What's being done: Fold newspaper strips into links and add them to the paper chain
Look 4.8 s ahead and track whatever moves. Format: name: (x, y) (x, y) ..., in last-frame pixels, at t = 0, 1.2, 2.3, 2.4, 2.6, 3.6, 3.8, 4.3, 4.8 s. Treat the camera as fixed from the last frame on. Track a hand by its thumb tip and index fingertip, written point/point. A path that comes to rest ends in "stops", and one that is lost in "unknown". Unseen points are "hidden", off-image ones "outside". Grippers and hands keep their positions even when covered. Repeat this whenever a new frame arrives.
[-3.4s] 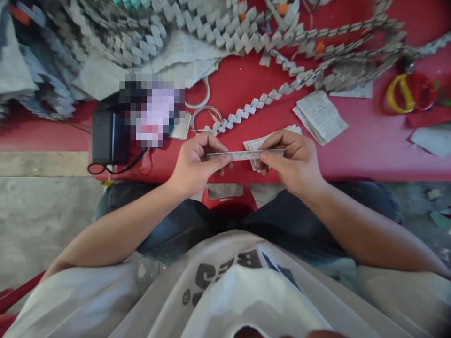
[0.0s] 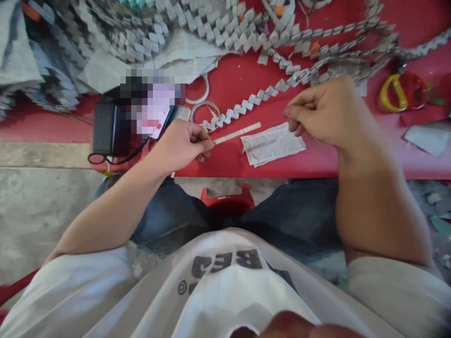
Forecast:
folded newspaper strip: (233, 135) (248, 124) (241, 137) (243, 142) (242, 161) (243, 164) (241, 160) stops
left hand: (219, 147)/(211, 149) (223, 132)/(221, 123) (213, 109)/(221, 120) (214, 110)/(220, 126) (219, 120)/(215, 147) (245, 163)/(236, 168) (240, 160)/(236, 162) (236, 159)/(234, 160) (235, 160)/(235, 157)
right hand: (270, 112)/(280, 123) (248, 128)/(250, 117) (259, 122)/(257, 130) (260, 127)/(257, 136) (270, 139)/(258, 151) (242, 173)/(251, 174) (242, 166)/(243, 164) (248, 156)/(241, 158) (248, 157)/(241, 162)

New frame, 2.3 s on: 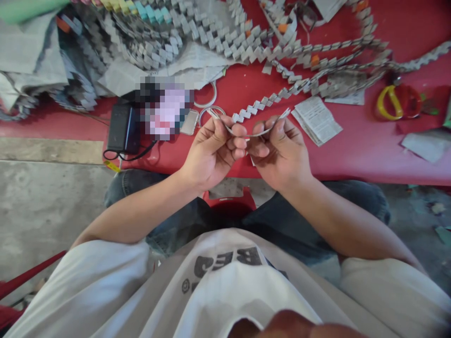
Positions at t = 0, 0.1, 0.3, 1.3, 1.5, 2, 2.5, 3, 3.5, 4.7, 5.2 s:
folded newspaper strip: (248, 137) (249, 142) (248, 158) (249, 162) (247, 158) (246, 155) (246, 157) (246, 156) (245, 158) (246, 158) (234, 136)
left hand: (223, 111)/(230, 121) (225, 112)/(229, 127) (229, 121)/(224, 145) (250, 160)/(242, 165) (245, 158)/(242, 160) (242, 157)/(240, 159) (241, 159)/(241, 156) (236, 158)/(239, 159) (237, 159)/(238, 162) (235, 161)/(235, 164) (238, 137)/(232, 143)
right hand: (265, 123)/(263, 131) (266, 128)/(262, 136) (275, 138)/(263, 149) (248, 169)/(256, 171) (247, 164)/(248, 162) (253, 155)/(246, 157) (253, 156)/(246, 161) (251, 158)/(246, 154) (255, 154)/(249, 158) (259, 160)/(256, 160) (240, 159)/(243, 155)

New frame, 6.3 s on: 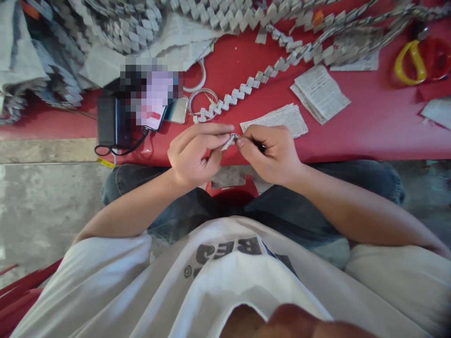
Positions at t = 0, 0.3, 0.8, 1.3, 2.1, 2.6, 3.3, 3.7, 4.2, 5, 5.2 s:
folded newspaper strip: (232, 140) (236, 148) (240, 145) (241, 148) (240, 145) (234, 167) (230, 146) (240, 145) (243, 141) (240, 140) (238, 144)
zigzag newspaper chain: (259, 78) (259, 78) (259, 78) (259, 78) (259, 78) (259, 78) (259, 78) (249, 83) (252, 87) (244, 82) (246, 82)
left hand: (231, 140)/(231, 142) (230, 146)/(229, 155) (227, 146)/(236, 152) (235, 148)/(239, 155) (241, 144)/(234, 146) (233, 160)/(226, 165) (202, 131)/(204, 142) (198, 145)/(192, 121) (208, 148)/(202, 146) (237, 140)/(227, 142) (244, 144)/(231, 147)
right hand: (237, 140)/(256, 156) (238, 143)/(257, 159) (246, 150)/(246, 158) (241, 153)/(242, 156) (242, 148)/(237, 150) (236, 168)/(247, 174) (231, 146)/(240, 156) (240, 139)/(255, 149) (239, 123)/(250, 140) (233, 139)/(245, 118) (233, 141)/(246, 120)

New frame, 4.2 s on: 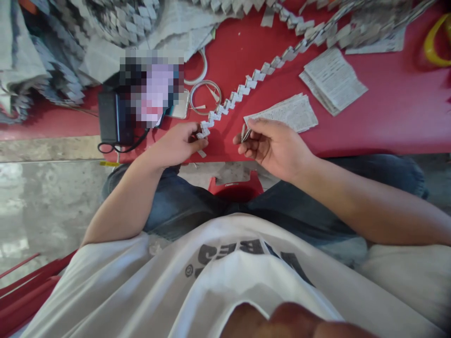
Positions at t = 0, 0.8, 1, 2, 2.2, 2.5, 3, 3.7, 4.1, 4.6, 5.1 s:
zigzag newspaper chain: (256, 76) (247, 70) (250, 69) (253, 70) (251, 68) (254, 69) (255, 71) (249, 70) (245, 82) (242, 70) (247, 76)
left hand: (210, 143)/(204, 142) (240, 134)/(230, 137) (247, 139)/(233, 142) (245, 143)/(242, 141) (245, 138)/(238, 138) (244, 141)/(237, 139) (244, 144)/(237, 141) (229, 133)/(230, 122) (227, 117)/(229, 117) (239, 135)/(235, 121) (241, 138)/(244, 126)
right hand: (242, 116)/(254, 134) (236, 134)/(249, 111) (236, 136)/(250, 112) (240, 146)/(266, 129) (239, 137)/(257, 127) (239, 134)/(251, 130) (239, 131)/(253, 128) (244, 139)/(237, 131) (244, 144)/(237, 137) (242, 130)/(256, 145) (242, 133)/(255, 144)

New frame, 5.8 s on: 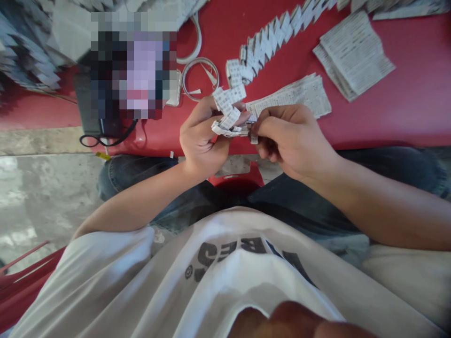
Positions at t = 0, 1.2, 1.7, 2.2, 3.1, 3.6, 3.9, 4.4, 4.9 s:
folded newspaper strip: (253, 132) (251, 126) (254, 126) (255, 127) (253, 125) stops
zigzag newspaper chain: (256, 52) (262, 53) (265, 55) (267, 56) (267, 52) (268, 53) (264, 51) (266, 51) (269, 52)
left hand: (238, 126)/(241, 123) (232, 122)/(230, 122) (231, 125)/(236, 124) (238, 126)/(238, 121) (236, 127)/(234, 121) stops
right hand: (240, 121)/(260, 139) (238, 122)/(269, 137) (249, 122)/(267, 135) (247, 119)/(269, 136) (241, 119)/(270, 136) (237, 115)/(261, 139) (243, 110)/(259, 135) (237, 115)/(269, 134) (236, 116)/(265, 136)

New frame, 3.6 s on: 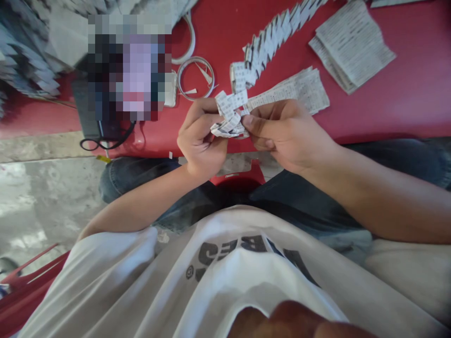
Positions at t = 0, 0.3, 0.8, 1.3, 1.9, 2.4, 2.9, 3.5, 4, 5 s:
zigzag newspaper chain: (259, 49) (254, 47) (257, 47) (260, 48) (251, 34) (259, 44) (258, 47) (254, 47) (256, 48) (263, 54)
left hand: (231, 127)/(229, 121) (231, 128)/(228, 116) (233, 124)/(230, 119) (234, 126)/(228, 119) (222, 122)/(222, 98) (241, 118)/(231, 115) (239, 115)/(228, 113) (237, 113)/(225, 112) (240, 114)/(229, 119) (234, 117)/(224, 124)
right hand: (230, 114)/(256, 137) (237, 108)/(253, 132) (230, 113)/(263, 131) (230, 114)/(260, 134) (236, 108)/(254, 127) (245, 110)/(257, 129) (237, 104)/(252, 128) (241, 107)/(253, 126) (241, 111)/(258, 132) (242, 108)/(265, 129)

